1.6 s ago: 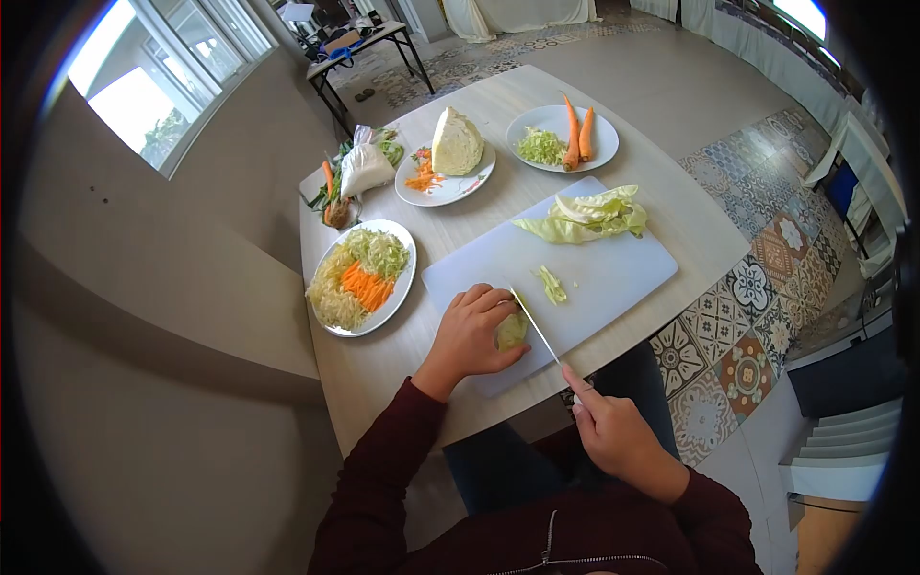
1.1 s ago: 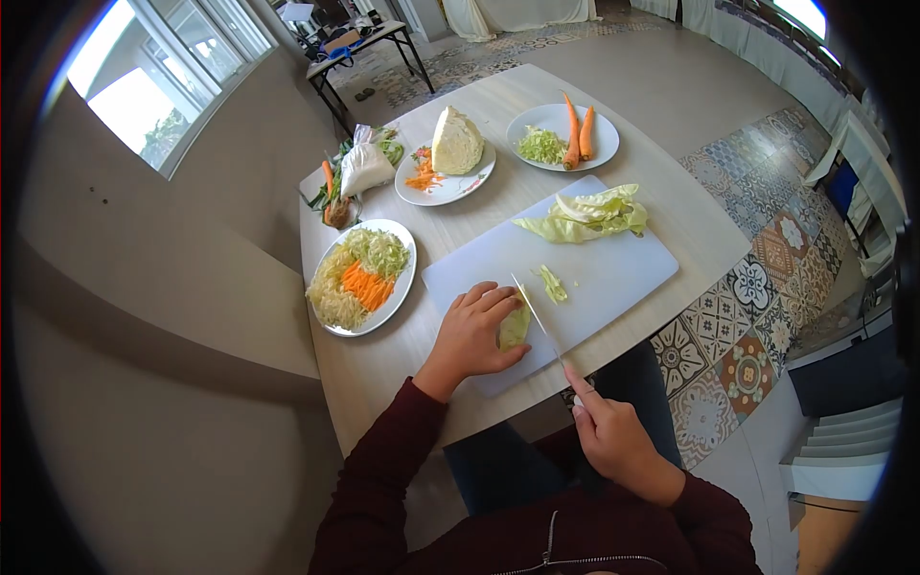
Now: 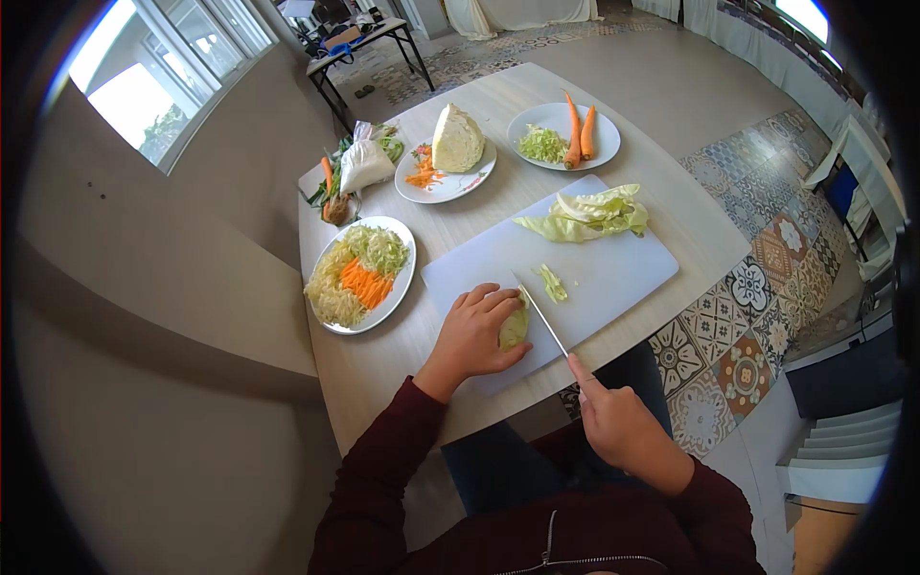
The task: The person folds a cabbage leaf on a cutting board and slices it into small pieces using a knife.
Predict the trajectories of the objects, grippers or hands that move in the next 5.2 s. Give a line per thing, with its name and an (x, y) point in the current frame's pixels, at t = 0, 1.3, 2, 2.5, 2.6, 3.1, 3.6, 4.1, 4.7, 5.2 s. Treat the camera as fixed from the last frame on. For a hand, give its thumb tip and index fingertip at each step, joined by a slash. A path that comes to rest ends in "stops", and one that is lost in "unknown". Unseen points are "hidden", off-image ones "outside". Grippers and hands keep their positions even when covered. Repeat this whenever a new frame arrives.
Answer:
kitchen knife with white handle: (559, 344) (561, 339) (557, 347) (576, 368) (578, 368) (559, 354) (543, 337) (542, 334) (562, 358) (575, 337)
left hand: (522, 346)/(521, 305) (499, 317)/(517, 305) stops
right hand: (580, 403)/(576, 356) (584, 379)/(574, 341) (582, 391)/(570, 351) (606, 411)/(590, 374) (608, 413)/(592, 376) (585, 398)/(573, 356) (567, 378)/(555, 338) (568, 376)/(555, 335) (589, 404)/(579, 363) (601, 380)/(589, 342)

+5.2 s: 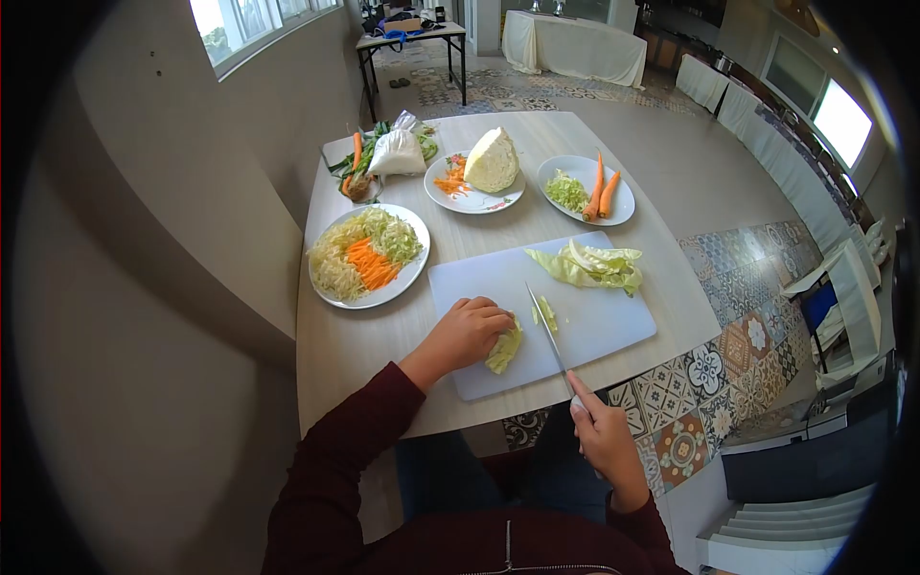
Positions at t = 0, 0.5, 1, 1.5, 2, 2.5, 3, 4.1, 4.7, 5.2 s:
kitchen knife with white handle: (562, 365) (547, 378) (545, 379) (547, 375) (554, 391) (534, 351) (551, 393) (562, 381) (547, 386) (551, 396)
right hand: (576, 408)/(573, 372) (560, 418)/(555, 382) (559, 420)/(554, 383) (562, 420)/(559, 385) (570, 432)/(564, 397) (546, 393)/(543, 356) (564, 435)/(561, 397) (573, 425)/(572, 386) (559, 432)/(558, 392) (562, 438)/(559, 399)

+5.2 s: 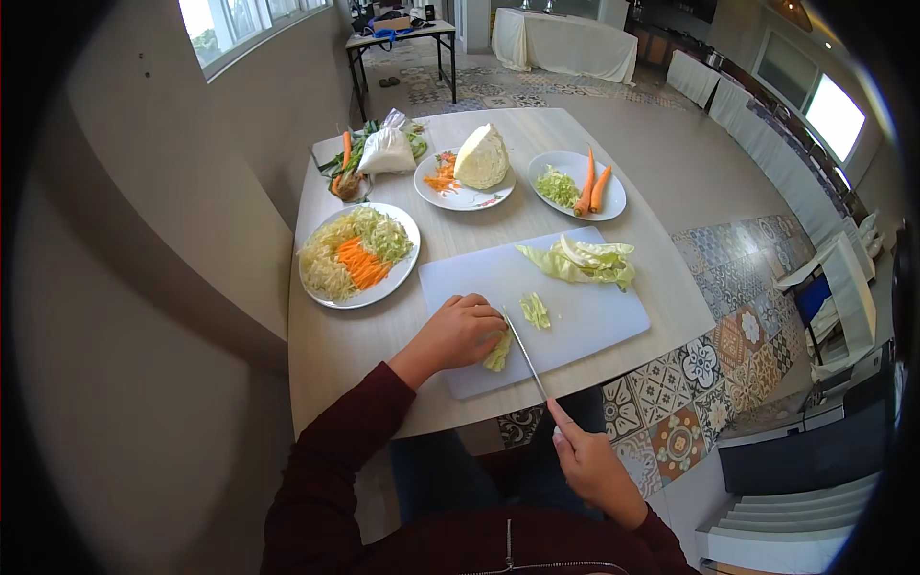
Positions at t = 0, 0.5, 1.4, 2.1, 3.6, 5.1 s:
kitchen knife with white handle: (545, 392) (526, 357) (550, 399) (546, 374) (548, 386) (549, 390)
right hand: (557, 435)/(553, 395) (539, 400)/(535, 361) (568, 447)/(560, 407) (560, 417)/(556, 381) (563, 428)/(556, 390) (564, 433)/(559, 396)

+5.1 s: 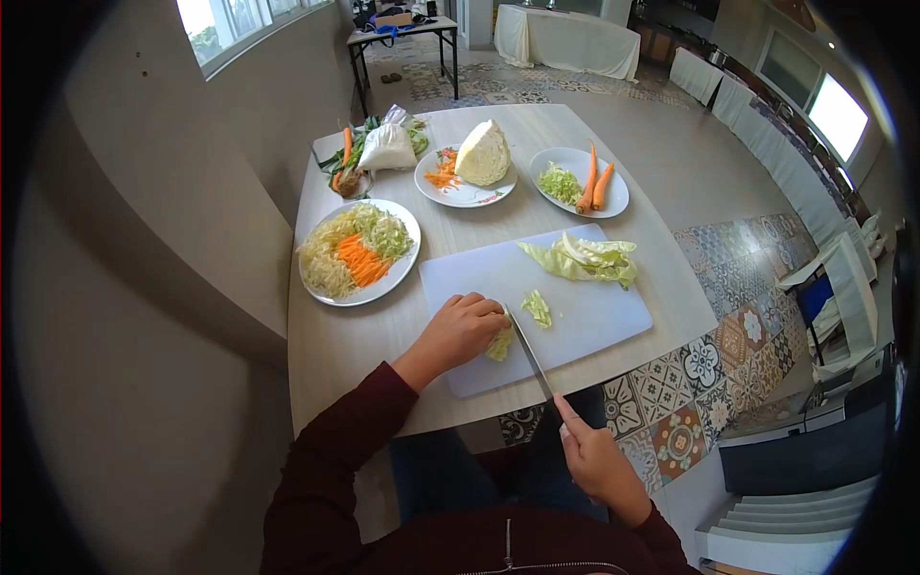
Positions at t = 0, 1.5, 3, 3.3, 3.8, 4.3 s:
kitchen knife with white handle: (549, 390) (571, 387) (559, 383) (552, 386) stops
left hand: (494, 331)/(504, 327) (503, 339)/(517, 315) (491, 329)/(502, 327) (491, 329)/(502, 327) (483, 330)/(484, 323) (484, 326)/(484, 320)

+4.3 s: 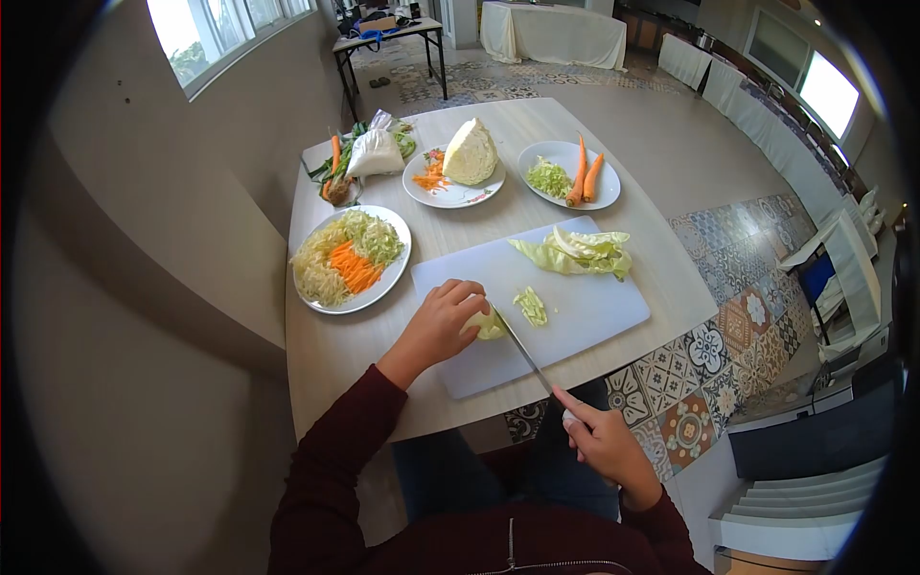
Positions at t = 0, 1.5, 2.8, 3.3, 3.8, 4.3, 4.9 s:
left hand: (477, 326)/(477, 320) (478, 336)/(500, 332) (481, 358)/(498, 339) (487, 356)/(498, 340) (494, 351)/(502, 337) stops

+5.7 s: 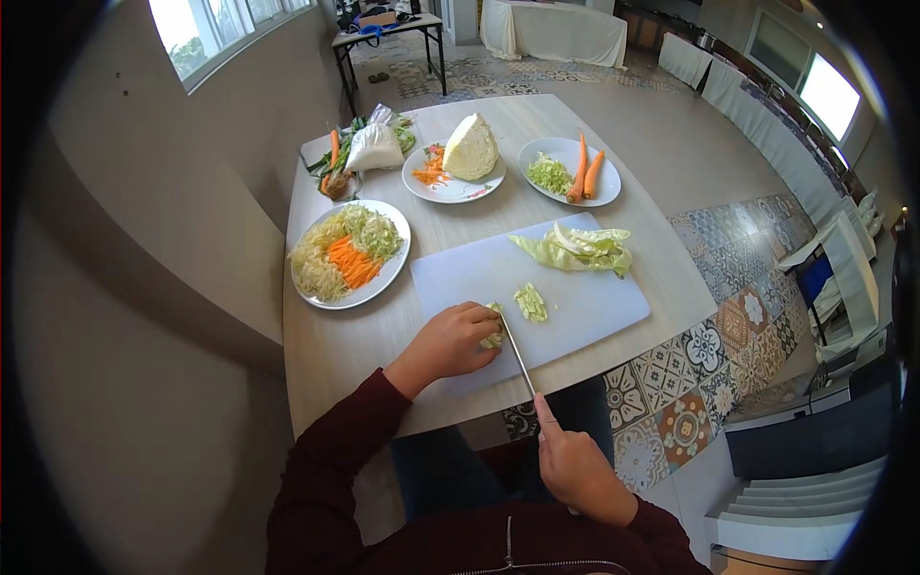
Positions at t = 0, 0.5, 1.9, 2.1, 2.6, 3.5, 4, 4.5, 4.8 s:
kitchen knife with white handle: (532, 390) (515, 349) (564, 381) (558, 381) (547, 388) (556, 377) (554, 393) (562, 394) (559, 399)
right hand: (540, 440)/(543, 395) (518, 403)/(527, 354) (582, 428)/(576, 387) (574, 432)/(570, 390) (565, 433)/(558, 392) (572, 426)/(569, 385) (578, 436)/(567, 398) stops

